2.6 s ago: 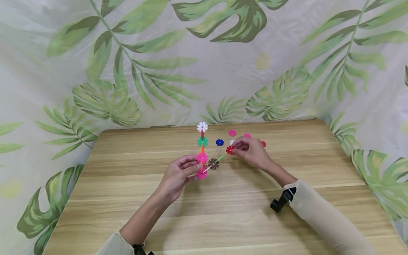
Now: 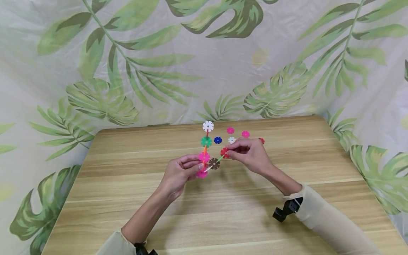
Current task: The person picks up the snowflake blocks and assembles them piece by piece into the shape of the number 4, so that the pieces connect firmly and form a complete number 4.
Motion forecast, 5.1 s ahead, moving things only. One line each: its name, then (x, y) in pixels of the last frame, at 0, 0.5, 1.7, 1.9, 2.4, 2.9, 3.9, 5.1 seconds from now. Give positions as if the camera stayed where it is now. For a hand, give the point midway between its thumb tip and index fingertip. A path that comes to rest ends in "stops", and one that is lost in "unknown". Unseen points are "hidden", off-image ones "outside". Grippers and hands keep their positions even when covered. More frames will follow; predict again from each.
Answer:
red snowflake block: (262, 140) (262, 140) (262, 140) (262, 140) (262, 140) (260, 141) (260, 140) (249, 143)
right hand: (218, 152) (219, 150) (239, 145) (243, 144) (250, 142) (251, 141) (253, 141) (243, 143)

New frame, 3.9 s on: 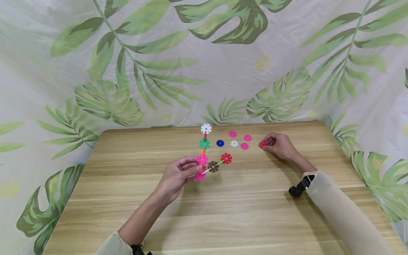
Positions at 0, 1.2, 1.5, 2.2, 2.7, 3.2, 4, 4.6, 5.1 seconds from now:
red snowflake block: (263, 144) (252, 146) (247, 147) (241, 152) (240, 153) (239, 153) (239, 154) stops
right hand: (255, 145) (245, 146) (240, 148) (234, 154) (233, 154) (232, 154) (231, 156) (229, 156) (231, 152)

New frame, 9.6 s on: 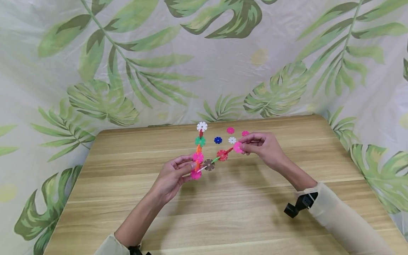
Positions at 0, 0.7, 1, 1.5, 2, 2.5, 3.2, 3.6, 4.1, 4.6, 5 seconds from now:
multicolored snowflake block assembly: (198, 157) (201, 158) (201, 158) (204, 160) (205, 160) (205, 161) (205, 160) (204, 162) (204, 161) (202, 160) (199, 161)
left hand: (189, 161) (190, 161) (192, 161) (194, 162) (195, 163) (197, 161) (200, 159) (202, 160) (203, 158) (201, 157) (198, 157)

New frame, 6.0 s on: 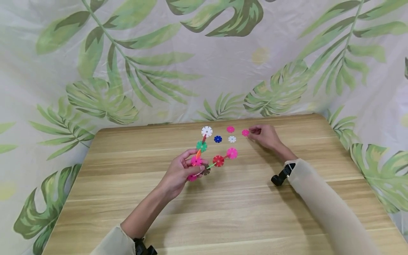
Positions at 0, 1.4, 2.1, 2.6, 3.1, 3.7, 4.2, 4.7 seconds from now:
light green snowflake block: (212, 166) (213, 168) (214, 169) (216, 171) stops
red snowflake block: (219, 161) (220, 163) (222, 165) (225, 168) stops
red snowflake block: (226, 157) (227, 161) (229, 162) (232, 166) stops
pink snowflake block: (232, 153) (234, 157) (236, 159) (240, 164) (242, 169) (242, 172) (240, 167) (240, 167)
pink snowflake block: (245, 132) (247, 135) (238, 140) (230, 152) (226, 160) (224, 162) stops
left hand: (196, 158) (197, 159) (199, 160) (202, 161) stops
right hand: (240, 133) (239, 134) (230, 139) (222, 149) (218, 158) (217, 160) (216, 167) (214, 168)

